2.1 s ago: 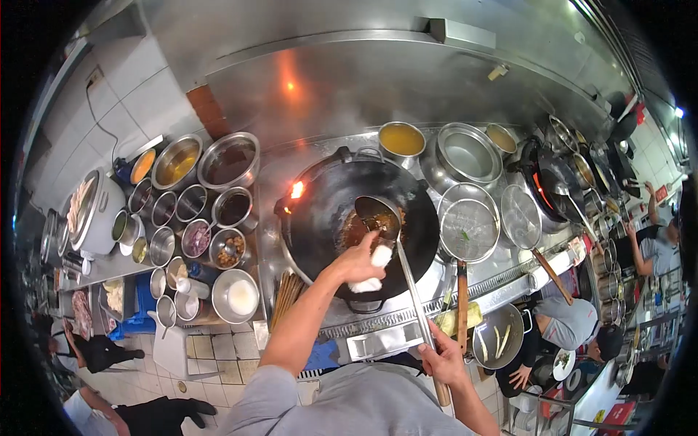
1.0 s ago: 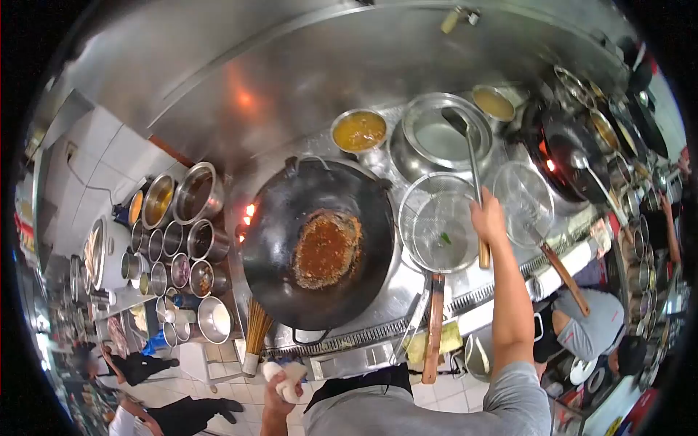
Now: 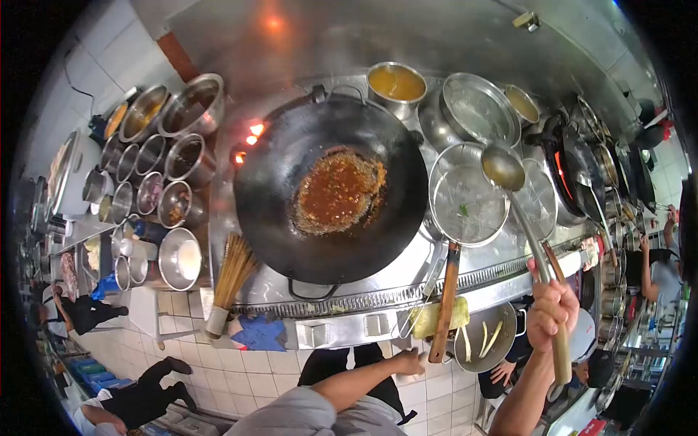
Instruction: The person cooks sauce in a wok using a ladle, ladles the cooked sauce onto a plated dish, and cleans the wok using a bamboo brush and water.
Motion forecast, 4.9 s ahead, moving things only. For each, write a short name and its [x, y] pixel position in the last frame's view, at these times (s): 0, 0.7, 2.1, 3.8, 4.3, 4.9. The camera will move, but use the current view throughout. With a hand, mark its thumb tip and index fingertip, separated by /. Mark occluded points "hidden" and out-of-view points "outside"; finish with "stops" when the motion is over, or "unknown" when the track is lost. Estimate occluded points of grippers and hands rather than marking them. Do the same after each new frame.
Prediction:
long steel ladle with wooden handle: [532, 242] [476, 337] [501, 147] [502, 137] [492, 127] [476, 112]
white folded cloth: [414, 366] [308, 287] [259, 333] stops
left hand: [421, 371]/[419, 353] [313, 274]/[317, 274] [274, 331]/[248, 331] [274, 336]/[250, 332] unknown
right hand: [559, 280]/[532, 262] [503, 385]/[477, 371] [502, 166]/[499, 163] [503, 165]/[507, 159] unknown

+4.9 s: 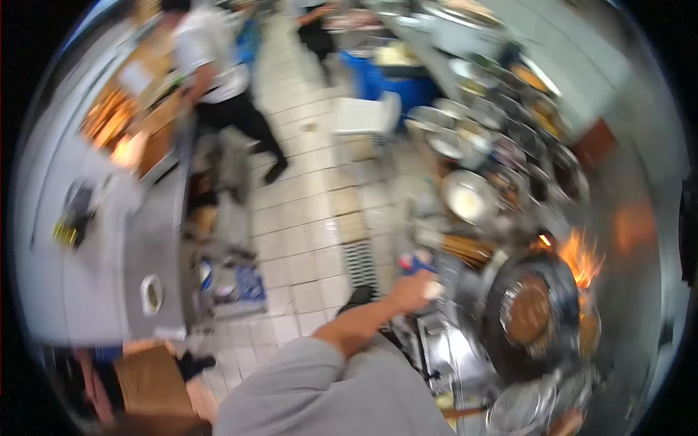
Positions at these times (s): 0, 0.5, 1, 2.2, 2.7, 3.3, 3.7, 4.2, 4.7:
long steel ladle with wooden handle: [580, 395] [561, 410] [551, 431] [511, 320] [520, 316] [510, 322] [507, 313] [493, 252] [459, 254]
white folded cloth: [432, 289] [430, 288] [429, 286] [482, 303] [499, 291] [478, 302] [456, 336] [409, 301] [404, 295]
bamboo wok brush: [458, 247] [458, 247] [458, 247] [462, 249] [445, 366] [543, 315] [544, 319] [548, 314] [549, 306]
left hand: [429, 299]/[430, 279] [434, 297]/[430, 275] [433, 299]/[430, 276] [491, 283]/[496, 318] [503, 279]/[505, 310] [482, 294]/[486, 317] [469, 335]/[462, 334] [409, 320]/[413, 294] [408, 309]/[408, 285]
right hand: [562, 400]/[563, 399] [559, 420]/[557, 423] outside/[546, 435] [421, 259]/[421, 259] [448, 403]/[456, 387] [545, 337]/[545, 337] [542, 347]/[548, 343] [541, 325]/[537, 328] [542, 318]/[539, 319]

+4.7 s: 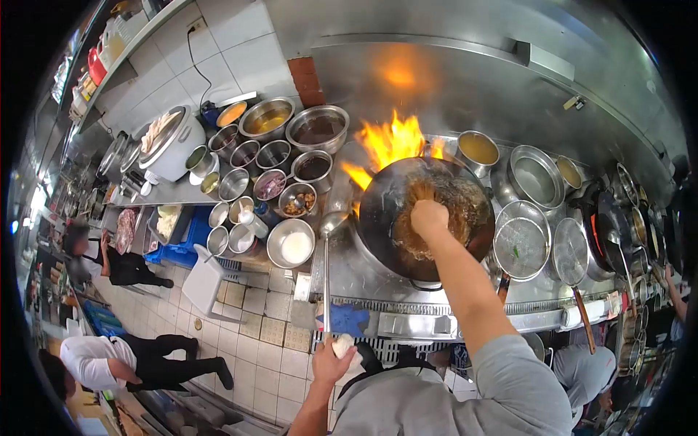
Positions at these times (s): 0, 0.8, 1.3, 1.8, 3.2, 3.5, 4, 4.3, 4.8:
long steel ladle with wooden handle: [327, 283] [326, 264] stops
white folded cloth: [342, 347] [350, 326] stops
bamboo wok brush: [423, 197] [427, 252] [442, 253] [424, 245] [417, 199] [460, 233] [451, 245] [420, 199] [454, 197]
left hand: [355, 348]/[336, 339] [358, 324]/[340, 317] stops
right hand: [424, 218]/[425, 219] [430, 260]/[432, 250] [449, 266]/[451, 258] [440, 260]/[441, 252] [419, 221]/[422, 218] [468, 249]/[468, 243] [459, 260]/[461, 250] [425, 215]/[428, 212] [459, 212]/[460, 211]

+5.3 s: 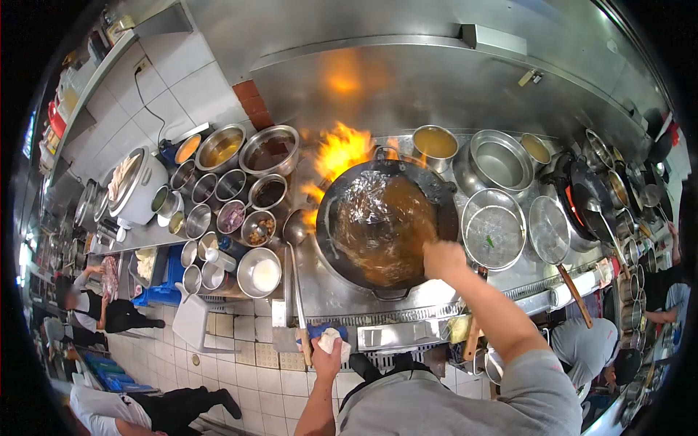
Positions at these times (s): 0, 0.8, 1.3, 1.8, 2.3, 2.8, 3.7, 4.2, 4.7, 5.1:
bamboo wok brush: [428, 242] [387, 198] [357, 202] [405, 228] [399, 224] [431, 222] [369, 257] [385, 245] [373, 225] [393, 236]
right hand: [425, 258]/[427, 253] [394, 220]/[397, 210] [366, 231]/[370, 216] [405, 250]/[407, 249] [402, 240]/[406, 238] [431, 235]/[434, 233] [385, 274]/[385, 259] [397, 259]/[398, 252] [380, 242]/[381, 240] [396, 250]/[398, 250]

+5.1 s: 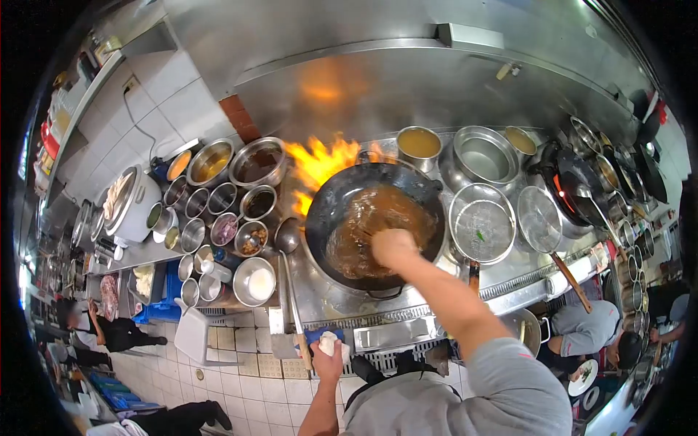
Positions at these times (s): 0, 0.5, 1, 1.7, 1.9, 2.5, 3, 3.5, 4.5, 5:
white folded cloth: [332, 346] [331, 344] [344, 329] [377, 301] [375, 313] [366, 350] [361, 355] [363, 354] [365, 362] [366, 307]
bamboo wok brush: [381, 237] [415, 201] [397, 258] [450, 306] [450, 301] [446, 309] [445, 309] [443, 307] [447, 297] [446, 296]
large black wok: [374, 227] [374, 227] [374, 227] [375, 233] [377, 241] [378, 273] [364, 276] [350, 276] [331, 277] [345, 247]
left hand: [338, 342]/[321, 341] [338, 341]/[321, 341] [333, 318]/[343, 317] [378, 290]/[378, 288] [375, 302]/[374, 301] [364, 338]/[365, 336] [357, 343]/[360, 343] [358, 342]/[364, 343] [366, 355]/[377, 355] [371, 300]/[373, 300]
right hand: [384, 250]/[386, 250] [419, 219]/[421, 212] [417, 273]/[417, 255] [449, 323]/[452, 316] [446, 325]/[459, 310] [435, 332]/[451, 311] [434, 332]/[448, 309] [426, 332]/[442, 309] [425, 329]/[443, 310] [339, 378]/[335, 370]

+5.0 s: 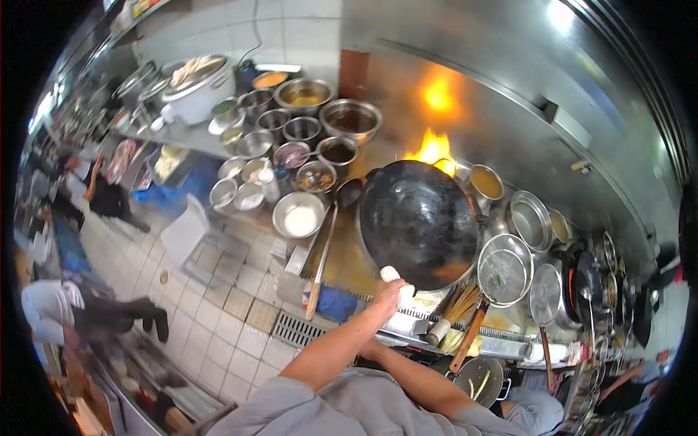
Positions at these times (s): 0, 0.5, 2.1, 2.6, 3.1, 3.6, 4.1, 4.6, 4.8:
long steel ladle with wooden handle: [327, 246] [344, 242] [540, 256] [499, 300] [519, 253] [530, 222] [506, 165] [464, 172] [460, 215]
white folded cloth: [398, 286] [380, 322] [412, 285] [394, 296] [360, 296] [329, 296] stops
large black wok: [419, 225] [439, 226] [431, 226] stops
left hand: [406, 282]/[407, 283] [380, 313]/[385, 309] [419, 275]/[417, 276] [398, 283]/[399, 283] unknown
right hand: [336, 341]/[333, 332] [339, 286]/[337, 292] [546, 272]/[545, 268] [509, 329]/[502, 319] unknown

